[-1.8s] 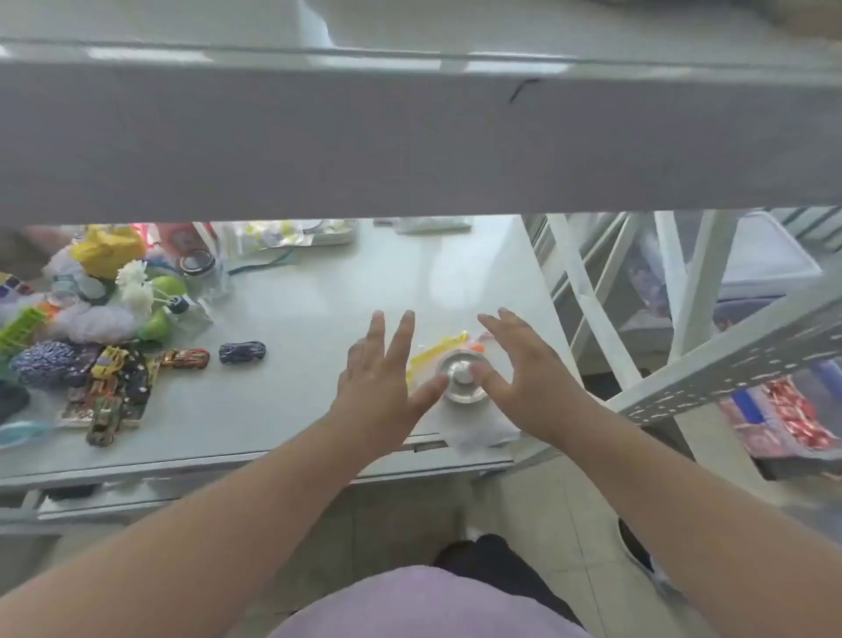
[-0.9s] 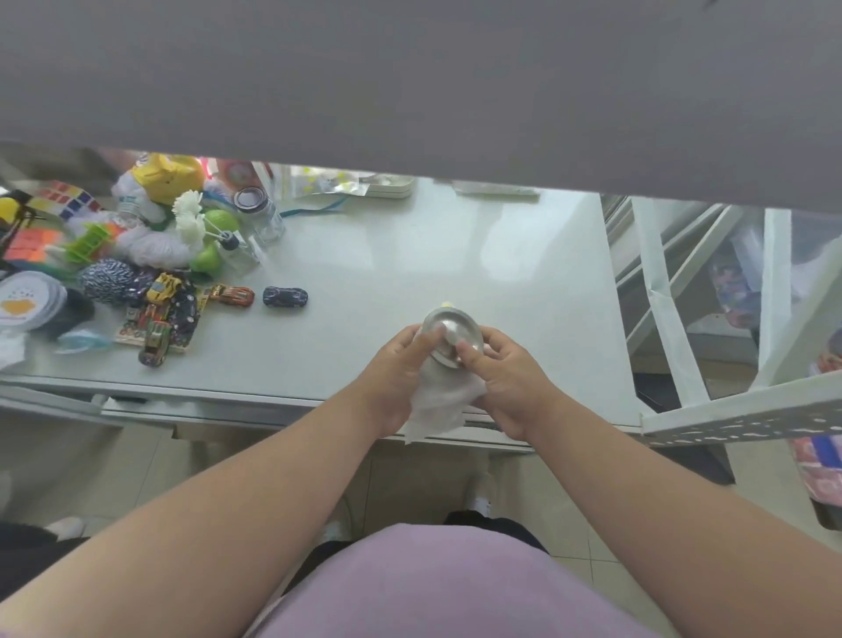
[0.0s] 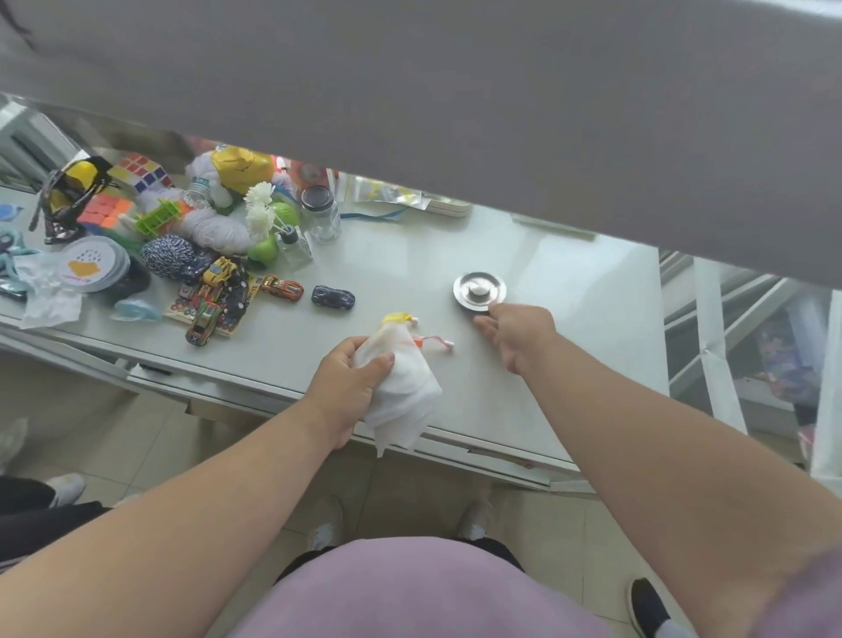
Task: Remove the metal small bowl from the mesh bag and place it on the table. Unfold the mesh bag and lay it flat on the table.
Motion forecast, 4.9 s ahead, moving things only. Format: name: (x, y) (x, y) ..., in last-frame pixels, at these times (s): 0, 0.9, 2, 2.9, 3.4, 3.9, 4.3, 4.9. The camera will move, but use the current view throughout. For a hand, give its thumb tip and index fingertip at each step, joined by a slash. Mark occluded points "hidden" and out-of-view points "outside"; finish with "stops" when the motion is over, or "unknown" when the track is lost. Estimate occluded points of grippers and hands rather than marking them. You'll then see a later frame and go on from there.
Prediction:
small steel bowl: hidden (445, 360) (473, 334) stops
yellow-trimmed mesh bag: (399, 375) (409, 374) (367, 381) (369, 379) (353, 388) (360, 392) (350, 389) (370, 376)
orange-trimmed mesh bag: hidden hidden (396, 350) (400, 370) (384, 360) (392, 360) (383, 349) (392, 348)
left hand: (391, 355)/(386, 344) (397, 352)/(396, 338) (357, 366)/(354, 339) (359, 366)/(352, 321) (352, 389)/(360, 349) (356, 389)/(363, 363) (345, 377)/(354, 365) (355, 344)/(358, 342)
right hand: (490, 311)/(491, 309) (456, 370)/(453, 378) (399, 376)/(400, 386) (482, 403)/(486, 409) (390, 390)/(406, 384) (394, 386)/(404, 385) (380, 374)/(388, 382) (395, 349)/(399, 355)

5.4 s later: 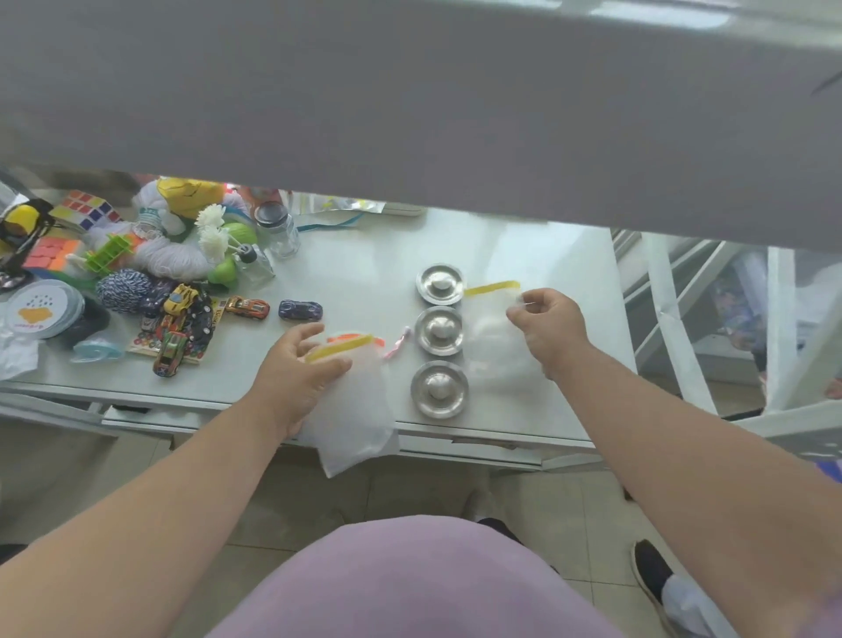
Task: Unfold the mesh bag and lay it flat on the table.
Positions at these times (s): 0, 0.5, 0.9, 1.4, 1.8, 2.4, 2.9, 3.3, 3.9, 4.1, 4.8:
yellow-trimmed mesh bag: (496, 332) (516, 312) (512, 312) (514, 305) stops
yellow-trimmed mesh bag: (350, 397) (354, 410) (353, 412) (352, 378) (456, 364) (578, 333) (599, 322) (589, 319) (597, 317) stops
orange-trimmed mesh bag: (370, 350) (361, 355) (353, 356) (383, 361) (411, 364) (459, 371) (441, 371) (452, 375) (493, 382) (511, 390) (511, 414)
pink-trimmed mesh bag: hidden hidden hidden hidden hidden hidden hidden hidden (456, 443) (447, 404) (528, 394)
left hand: (352, 361)/(329, 329) (337, 397)/(322, 334) (340, 396)/(324, 358) (360, 345)/(361, 341) (460, 348)/(457, 332) (453, 365)/(459, 319) (430, 362)/(437, 317) (445, 366)/(450, 319) (491, 376)/(487, 323) (462, 366)/(463, 319) (521, 367)/(519, 324)
right hand: (510, 310)/(518, 301) (544, 295)/(552, 279) (507, 336)/(515, 314) (488, 334)/(502, 316) (493, 349)/(491, 355) (617, 333)/(606, 322) (627, 338)/(620, 316) (611, 319)/(625, 298) (525, 379)/(528, 370) (544, 385)/(544, 374) (559, 381)/(557, 377)

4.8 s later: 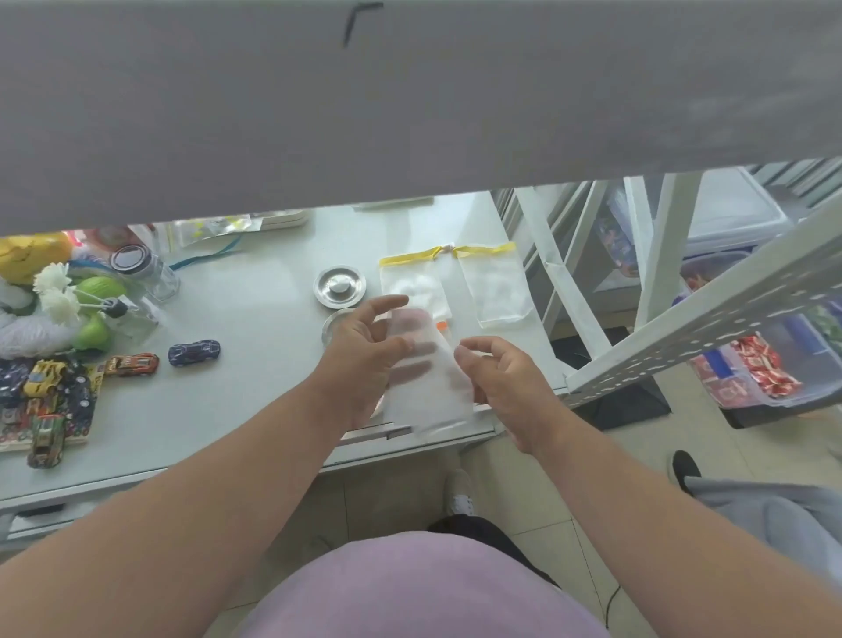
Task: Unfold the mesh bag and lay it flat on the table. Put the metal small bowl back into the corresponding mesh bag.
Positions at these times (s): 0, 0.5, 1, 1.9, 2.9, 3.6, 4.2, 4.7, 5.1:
small steel bowl: (339, 287) (339, 287) (339, 287) (324, 277) stops
small steel bowl: (361, 392) (361, 392) (361, 392) (361, 392) (361, 392) (361, 392) (361, 392) (354, 390) (341, 386)
pink-trimmed mesh bag: (426, 374) (511, 356) (521, 330) hidden (505, 357) stops
left hand: (420, 349)/(410, 308) (476, 334)/(480, 301) (356, 346)/(354, 314) (338, 343)/(332, 305) (324, 343)/(327, 328) (303, 362)/(318, 348) (307, 367)/(322, 343) (320, 436)/(332, 418) (315, 427)/(322, 414)
right hand: (458, 352)/(459, 348) (545, 353)/(534, 334) (471, 361)/(475, 335) (340, 311)/(335, 289) (377, 365)/(357, 339) (356, 359)/(340, 331) (359, 359)/(342, 330) (388, 424)/(355, 386) (367, 418)/(337, 379)

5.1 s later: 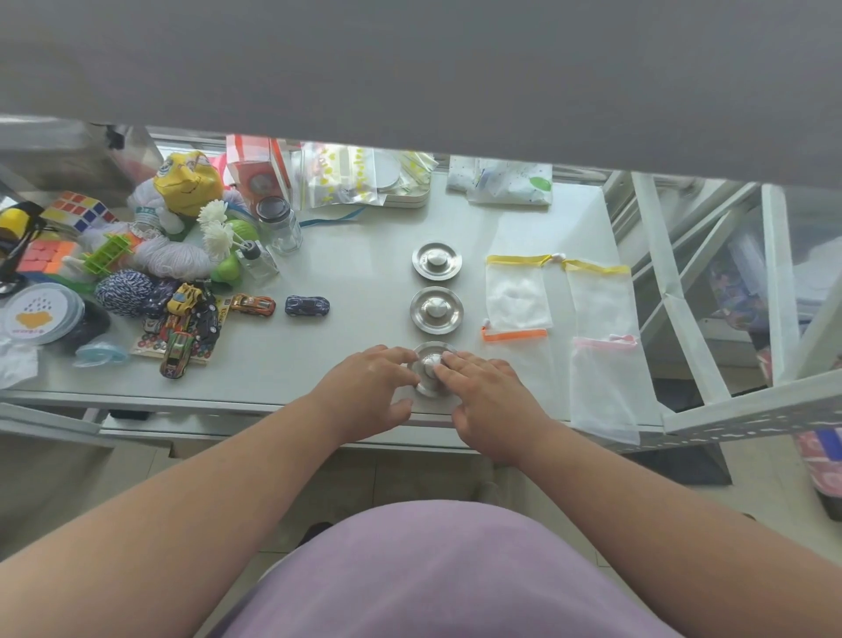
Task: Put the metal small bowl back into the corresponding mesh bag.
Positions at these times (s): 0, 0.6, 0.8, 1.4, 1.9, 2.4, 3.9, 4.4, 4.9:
small steel bowl: (433, 370) (444, 369) (452, 368) (483, 365) (520, 361) stops
orange-trimmed mesh bag: (529, 367) (529, 367) (514, 376) (530, 384) (530, 384) (524, 385) (525, 393) (535, 398) (526, 374)
pink-trimmed mesh bag: (605, 385) (605, 385) (605, 385) (605, 385) (605, 385) (605, 385) (605, 385) (606, 368) (609, 378)
left hand: (412, 402)/(416, 391) (422, 382)/(430, 372) (482, 370)/(483, 348) (545, 327)/(500, 322) (526, 320)/(493, 291) (526, 336)/(496, 300) (583, 330)/(574, 317) (550, 359)/(547, 326) (526, 408)/(535, 365)
right hand: (461, 407)/(436, 362) (492, 395)/(471, 352) (540, 369)/(528, 327) (543, 333)/(534, 310) (537, 318)/(530, 296) (530, 336)/(526, 313) (597, 331)/(591, 323) (601, 375)/(594, 341) (589, 403)/(607, 365)

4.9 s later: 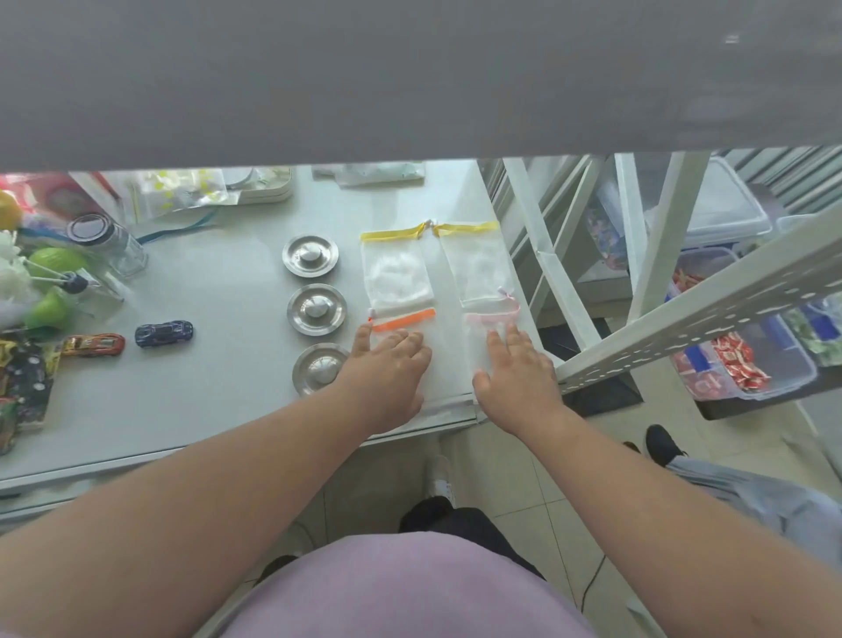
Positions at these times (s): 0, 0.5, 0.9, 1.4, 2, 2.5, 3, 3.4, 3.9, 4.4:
small steel bowl: (320, 370) (320, 370) (320, 370) (320, 370) (297, 383) (314, 381) (324, 375) stops
left hand: (421, 392)/(426, 345) (409, 387)/(430, 345) (418, 392)/(427, 346) (419, 390)/(427, 343) (317, 410)/(313, 350) (322, 409)/(319, 349) (323, 353)/(301, 308) (301, 391)/(289, 342) (306, 389)/(299, 345) (288, 386)/(287, 343)
right hand: (482, 371)/(496, 330) (483, 366)/(493, 322) (477, 367)/(481, 325) (478, 367)/(481, 325) (354, 401)/(345, 360) (350, 398)/(337, 355) (327, 352)/(329, 309) (346, 396)/(325, 357) (348, 395)/(329, 353) (355, 396)/(338, 347)

